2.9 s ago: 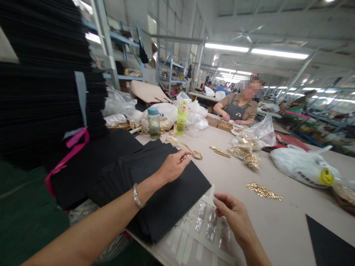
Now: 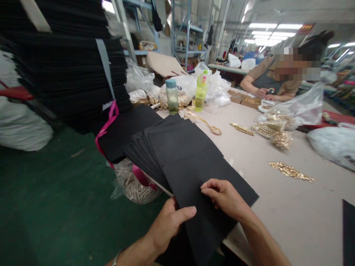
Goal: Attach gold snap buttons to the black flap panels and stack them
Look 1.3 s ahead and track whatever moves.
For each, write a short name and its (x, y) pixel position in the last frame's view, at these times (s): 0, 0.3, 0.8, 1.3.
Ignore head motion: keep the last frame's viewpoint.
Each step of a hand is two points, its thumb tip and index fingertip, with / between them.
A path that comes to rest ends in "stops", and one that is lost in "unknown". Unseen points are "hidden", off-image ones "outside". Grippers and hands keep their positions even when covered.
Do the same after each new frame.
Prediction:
black flap panel: (206, 201) (208, 202) (211, 192) (242, 201)
left hand: (198, 206)/(199, 196) (194, 206)/(195, 208) (203, 205)/(206, 193) (219, 227)/(239, 208)
right hand: (203, 190)/(202, 191) (202, 192)/(200, 193) (207, 188)/(213, 183) (271, 190)/(265, 185)

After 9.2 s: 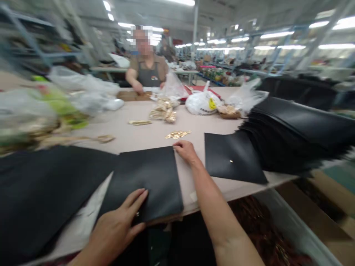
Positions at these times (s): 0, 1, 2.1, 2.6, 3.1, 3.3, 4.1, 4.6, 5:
black flap panel: (145, 183) (141, 191) (140, 186) (200, 162) (225, 156) (223, 155) (227, 158) (223, 159) (223, 159)
handful of gold snap buttons: (137, 214) hidden hidden hidden (144, 234) (133, 233) (114, 227) (107, 230) (83, 261)
gold snap button: hidden (142, 198) (144, 193) (201, 171) (226, 161) (226, 162) (225, 167) stops
left hand: (133, 222)/(146, 196) (146, 234)/(144, 203) (136, 220)/(146, 211) (163, 222)/(168, 213) (151, 234)/(158, 228) (143, 231)/(148, 214) (112, 228)/(129, 211) (105, 231)/(122, 226) (105, 237)/(114, 244)
right hand: (173, 148)/(171, 148) (144, 195)/(141, 200) (163, 176)/(168, 166) (224, 153)/(221, 149) (221, 179)/(205, 164) (211, 177)/(204, 162) (209, 172)/(207, 162) (108, 234)/(93, 233) (111, 239)/(100, 239)

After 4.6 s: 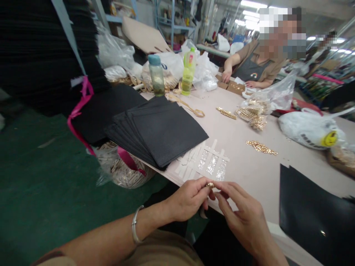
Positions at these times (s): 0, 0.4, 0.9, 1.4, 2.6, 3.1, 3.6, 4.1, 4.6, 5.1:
black flap panel: (169, 132) (169, 132) (169, 132) (171, 133) (199, 169) (199, 169) (220, 173) (218, 175) (223, 175) (222, 174)
handful of gold snap buttons: (210, 187) (193, 193) (171, 201) (148, 210) (168, 191) hidden hidden hidden hidden hidden
left hand: (213, 189)/(218, 194) (207, 190)/(209, 200) (186, 199)/(186, 203) (164, 180)/(160, 187) (184, 168)/(179, 174) unknown
right hand: (219, 195)/(211, 184) (212, 196)/(204, 188) (193, 194)/(188, 197) (175, 141)/(174, 145) (189, 162)/(189, 163) (192, 163)/(195, 161) (237, 164)/(234, 157) (248, 141)/(245, 142) (250, 143)/(248, 141) (223, 180)/(221, 183)

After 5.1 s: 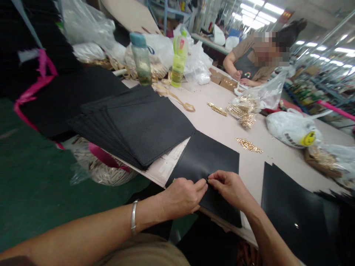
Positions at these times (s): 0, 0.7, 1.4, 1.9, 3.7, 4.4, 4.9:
black flap panel: (210, 174) (207, 174) (206, 168) (303, 208) stops
black flap panel: (153, 127) (153, 127) (153, 127) (153, 127) (171, 173) (174, 169) (187, 165)
handful of gold snap buttons: hidden hidden hidden (201, 189) hidden hidden (155, 182)
gold snap button: (207, 180) (206, 182) (204, 177) hidden hidden hidden (305, 218)
left hand: (199, 205)/(207, 187) (200, 204)/(208, 187) (202, 198)/(208, 191) (205, 193)/(209, 192) unknown
right hand: (210, 180)/(208, 183) (208, 180)/(209, 181) (237, 180)/(236, 173) (291, 202)/(290, 196) (179, 174)/(178, 171) (168, 168)/(169, 169) (181, 164)/(189, 161)

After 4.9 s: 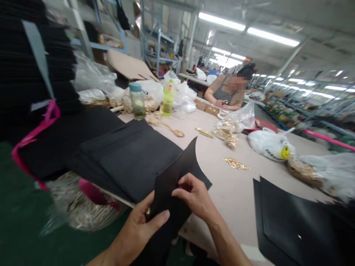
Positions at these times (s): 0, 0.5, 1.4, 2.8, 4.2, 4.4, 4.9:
black flap panel: (177, 191) (211, 201) (208, 202) (204, 200) (277, 218) stops
handful of gold snap buttons: (148, 212) hidden hidden hidden (190, 218) (185, 217) hidden
gold snap button: hidden hidden hidden (203, 211) (307, 250) hidden hidden
left hand: (168, 211)/(172, 193) (187, 236)/(208, 213) (200, 252)/(207, 217) (201, 250)/(207, 220) (190, 225)/(194, 189) (183, 225)/(186, 186) (172, 222)/(175, 184)
right hand: (173, 191)/(180, 187) (228, 188)/(223, 184) (231, 165)/(230, 163) (205, 212)/(208, 212) (230, 224)/(228, 212) (191, 221)/(186, 212) (176, 215)/(169, 210)

